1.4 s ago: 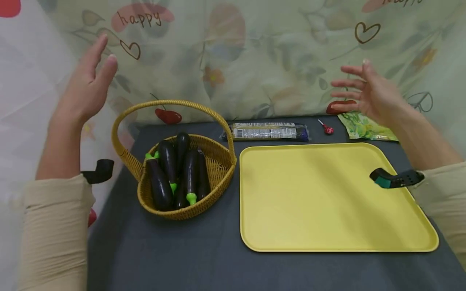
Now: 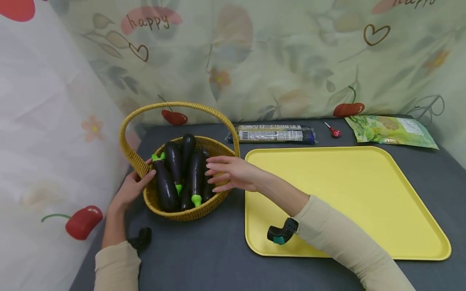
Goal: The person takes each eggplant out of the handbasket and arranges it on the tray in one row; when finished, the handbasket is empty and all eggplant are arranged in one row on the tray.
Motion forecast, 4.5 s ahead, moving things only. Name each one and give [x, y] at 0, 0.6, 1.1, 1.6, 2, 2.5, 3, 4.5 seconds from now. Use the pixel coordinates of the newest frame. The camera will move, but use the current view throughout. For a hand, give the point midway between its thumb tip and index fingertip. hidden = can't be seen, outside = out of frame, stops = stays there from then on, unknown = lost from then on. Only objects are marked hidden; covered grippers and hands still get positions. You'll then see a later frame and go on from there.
dark purple eggplant: [197, 175] [196, 175] [189, 177] [192, 169] [206, 174] [250, 177] [262, 174] [252, 181]
right hand: [210, 163] [200, 163] [194, 161] [199, 158] [213, 159] [251, 162] [264, 162] [262, 156]

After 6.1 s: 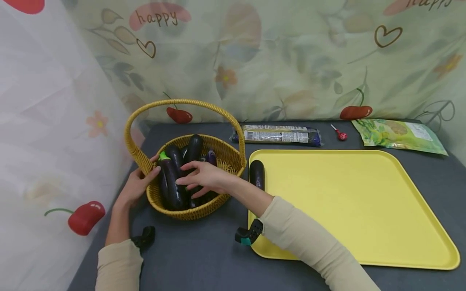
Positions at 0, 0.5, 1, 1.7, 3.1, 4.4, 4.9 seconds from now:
dark purple eggplant: [172, 183] [172, 182] [170, 182] [190, 170] [263, 204] [270, 187] [270, 185]
right hand: [182, 174] [176, 179] [175, 179] [196, 163] [265, 195] [273, 180] [277, 173]

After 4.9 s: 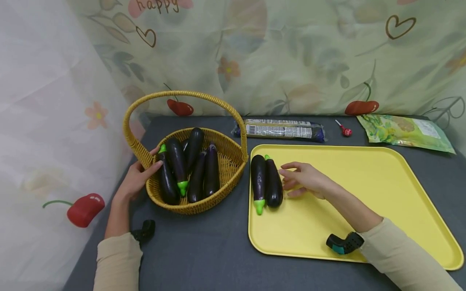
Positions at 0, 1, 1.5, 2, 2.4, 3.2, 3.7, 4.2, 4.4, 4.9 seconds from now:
right hand: [279, 168] [238, 163] [202, 165] [184, 163] [177, 165] [173, 166] [172, 173] [170, 172] [167, 171] [166, 173]

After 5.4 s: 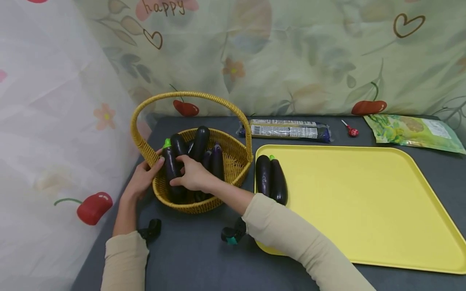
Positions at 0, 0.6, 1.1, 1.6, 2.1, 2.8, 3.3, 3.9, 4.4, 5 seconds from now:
dark purple eggplant: [173, 169] [187, 157] [210, 176] [248, 199] [284, 192] [295, 184] stops
right hand: [176, 168] [194, 152] [216, 167] [250, 188] [284, 183] [296, 175] [291, 177] [292, 175] [290, 176] [292, 172]

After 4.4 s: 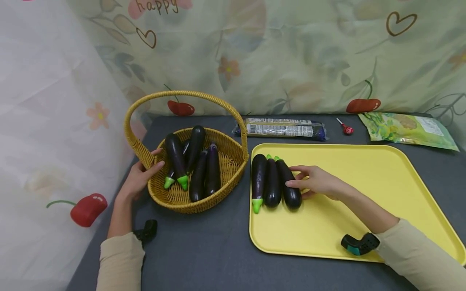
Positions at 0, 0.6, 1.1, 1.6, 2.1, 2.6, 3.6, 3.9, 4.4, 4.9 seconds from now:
dark purple eggplant: [177, 159] [177, 159] [177, 159] [177, 159] [177, 159] [177, 159] [177, 159] [170, 163] [167, 162] [171, 161]
right hand: [286, 174] [287, 171] [295, 154] [269, 153] [228, 161] [200, 157] [182, 156] [177, 156] stops

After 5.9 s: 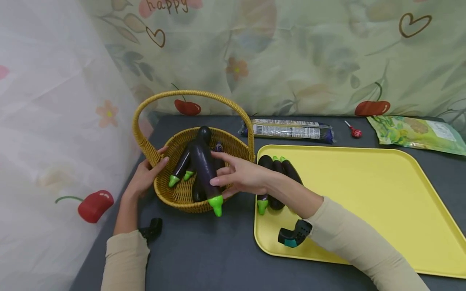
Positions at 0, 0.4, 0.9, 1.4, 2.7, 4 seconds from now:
dark purple eggplant: [205, 173] [233, 188] [273, 195] [310, 182] stops
right hand: [214, 165] [238, 180] [276, 186] [312, 175] [306, 173] [314, 161]

